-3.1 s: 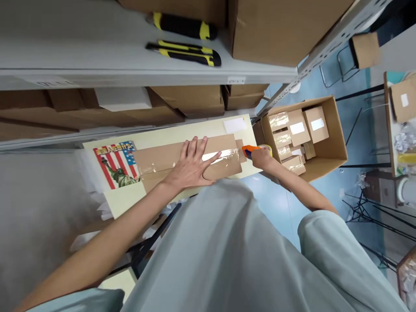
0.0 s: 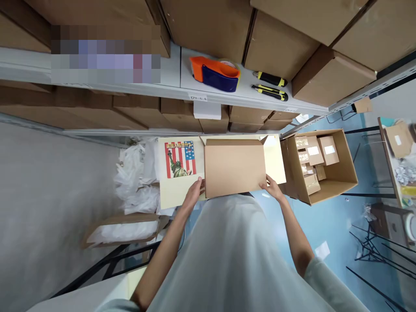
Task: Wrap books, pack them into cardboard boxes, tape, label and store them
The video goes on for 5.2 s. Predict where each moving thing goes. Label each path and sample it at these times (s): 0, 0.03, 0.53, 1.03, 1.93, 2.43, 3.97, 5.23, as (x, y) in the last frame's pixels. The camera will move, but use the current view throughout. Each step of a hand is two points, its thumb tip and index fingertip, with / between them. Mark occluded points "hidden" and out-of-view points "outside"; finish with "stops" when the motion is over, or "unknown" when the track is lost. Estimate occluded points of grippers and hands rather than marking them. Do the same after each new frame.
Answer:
long brown cardboard box: (235, 167) (235, 166) (238, 153) (245, 149) (240, 161) (235, 163) (246, 159) (246, 159)
book with American flag cover: (181, 159) (181, 159) (181, 159) (181, 159) (181, 159) (181, 159) (180, 160) (134, 165)
left hand: (202, 175)/(206, 178) (200, 173)/(205, 176) (191, 152)/(196, 151) (198, 157)/(190, 152) (231, 185)/(239, 185) (229, 192)/(240, 189) unknown
right hand: (260, 180)/(262, 170) (260, 177)/(263, 168) (279, 155)/(269, 154) (288, 154)/(283, 150) (259, 145)/(253, 141) (252, 132)/(259, 136) (183, 168)/(199, 159) (148, 181)/(151, 168)

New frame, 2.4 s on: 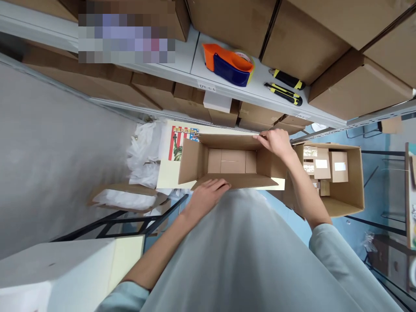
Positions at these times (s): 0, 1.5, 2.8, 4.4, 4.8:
long brown cardboard box: (231, 161) (244, 160) (244, 160) (235, 164) (235, 161)
book with American flag cover: (179, 141) (174, 144) (131, 141) (231, 163) (236, 161)
translucent white wrapping bag: hidden hidden (123, 138) (228, 164) (235, 162)
right hand: (254, 133)/(262, 139) (182, 155)/(200, 149) (142, 161)/(148, 149) (236, 162)/(235, 158) (283, 175)/(292, 168)

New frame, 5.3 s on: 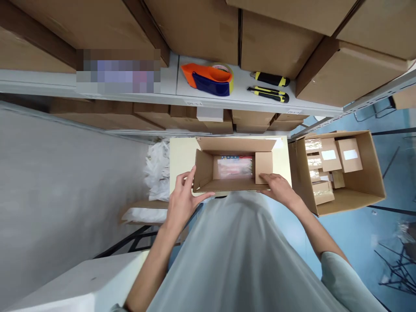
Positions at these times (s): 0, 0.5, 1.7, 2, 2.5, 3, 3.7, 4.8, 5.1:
long brown cardboard box: (234, 166) (236, 168) (233, 168) (233, 168) (220, 161) (195, 173) (145, 191) stops
orange and blue tape dispenser: (209, 79) (209, 79) (209, 79) (209, 79) (209, 79) (209, 79) (195, 95) (179, 178) (192, 178)
left hand: (210, 190)/(194, 167) (216, 194)/(213, 178) (213, 167)/(200, 154) (213, 164)/(202, 153) (200, 156)/(194, 144) (197, 135)/(199, 121) (181, 131)/(183, 121) (100, 187)/(115, 187) (97, 182)/(105, 191)
right hand: (257, 190)/(258, 177) (255, 188)/(260, 173) (263, 165)/(266, 165) (263, 163)/(265, 163) (256, 156)/(259, 157) (227, 123)/(230, 122) (191, 108)/(197, 102) (175, 199)/(181, 187) (190, 198)/(197, 186)

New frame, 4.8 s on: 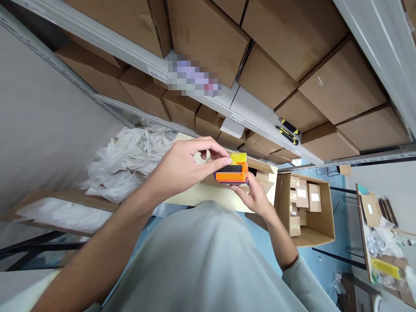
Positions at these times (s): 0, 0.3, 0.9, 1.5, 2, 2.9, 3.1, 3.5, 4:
long brown cardboard box: (255, 172) (255, 172) (255, 172) (255, 172) (228, 161) (274, 172) (275, 173) (266, 175) (275, 176)
orange and blue tape dispenser: (233, 172) (239, 175) (262, 167) (247, 170) (246, 171) (294, 183) (283, 183) (271, 183) (283, 167)
left hand: (230, 157)/(228, 161) (231, 153)/(233, 161) (209, 163)/(205, 169) (201, 162)/(200, 166) (204, 167)/(192, 163) (235, 184)/(226, 159) (235, 185)/(229, 159) (236, 180)/(220, 159) (258, 175)/(255, 171)
right hand: (230, 187)/(231, 179) (239, 190)/(239, 183) (268, 174)/(267, 173) (251, 175)/(255, 176) (247, 176)/(253, 177) (298, 188)/(298, 189) (284, 190)/(288, 189) (276, 189)/(276, 189) (286, 173)/(287, 170)

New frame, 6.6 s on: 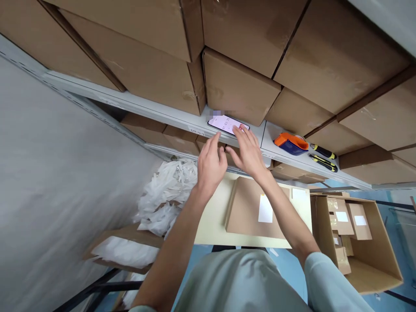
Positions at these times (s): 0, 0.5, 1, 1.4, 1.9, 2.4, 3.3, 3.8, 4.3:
long brown cardboard box: (257, 208) (257, 208) (257, 208) (257, 208) (257, 208) (257, 208) (257, 208) (257, 208) (261, 199)
orange and blue tape dispenser: (291, 144) (291, 144) (288, 140) (302, 224) (315, 253) (314, 264) (297, 230) (295, 230) (281, 250)
left hand: (221, 148)/(222, 131) (207, 162)/(206, 142) (247, 210)/(246, 195) (304, 242)/(299, 238) (318, 263)/(308, 250) (314, 263)/(309, 263) (266, 232)/(264, 231) (273, 231)/(261, 230) (272, 231)/(259, 225)
right hand: (228, 147)/(229, 129) (244, 138)/(249, 122) (289, 150)/(292, 144) (306, 241)/(296, 234) (322, 266)/(313, 261) (321, 276)/(317, 269) (298, 238)/(299, 234) (296, 238)/(296, 234) (285, 257)/(284, 255)

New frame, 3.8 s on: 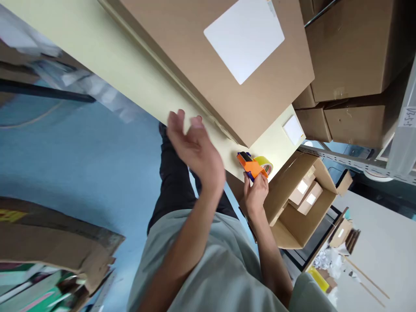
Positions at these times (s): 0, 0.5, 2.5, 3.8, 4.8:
long brown cardboard box: (228, 56) (251, 28) hidden (269, 97) (230, 102)
orange and blue tape dispenser: (254, 166) (216, 175) (204, 142) (261, 162) (280, 166)
left hand: (221, 122)/(195, 104) (220, 119)/(198, 89) unknown
right hand: (246, 175)/(250, 172) (213, 185)/(213, 182) (206, 154)/(195, 150) (258, 164)/(253, 160) (277, 168)/(270, 167)

